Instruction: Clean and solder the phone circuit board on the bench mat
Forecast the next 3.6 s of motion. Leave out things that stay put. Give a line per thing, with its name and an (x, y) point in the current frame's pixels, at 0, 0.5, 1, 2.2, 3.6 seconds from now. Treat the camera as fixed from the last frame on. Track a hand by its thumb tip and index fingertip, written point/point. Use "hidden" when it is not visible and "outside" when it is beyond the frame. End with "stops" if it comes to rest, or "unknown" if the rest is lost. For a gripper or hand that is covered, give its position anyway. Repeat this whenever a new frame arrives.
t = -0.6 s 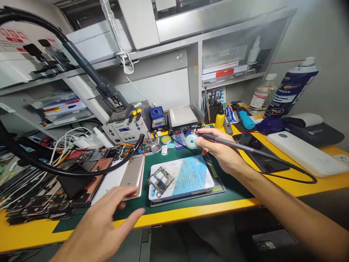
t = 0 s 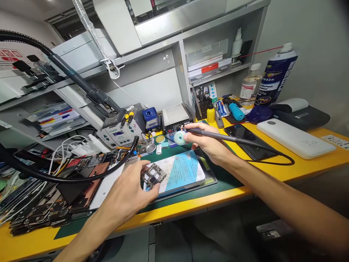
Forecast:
phone circuit board: (153, 176) (171, 168) stops
soldering iron with black cord: (219, 136) (218, 137) (213, 138) (196, 125) (197, 127)
pale green desoldering wick spool: (180, 138) (180, 139) (176, 140) (148, 153) (159, 164)
left hand: (155, 174)/(150, 164) (174, 172)/(172, 157) (168, 147)/(166, 147) (150, 149)/(152, 153) (160, 162)/(162, 159)
right hand: (183, 130)/(183, 127) (182, 131)/(182, 129) (175, 138)/(180, 131) (172, 135)/(181, 139) (177, 147)/(186, 148)

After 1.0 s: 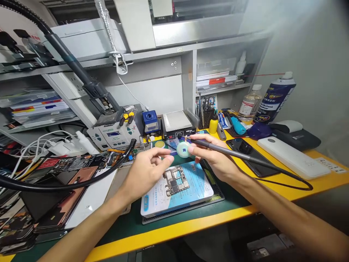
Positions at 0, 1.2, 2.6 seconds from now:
soldering iron with black cord: (226, 151) (208, 135) (208, 138)
pale green desoldering wick spool: (184, 149) (150, 160) (160, 173)
left hand: (173, 156)/(169, 155) (153, 156)/(153, 160) (162, 172)/(163, 168)
right hand: (185, 147)/(188, 139) (180, 144)/(188, 148) (183, 156)/(193, 159)

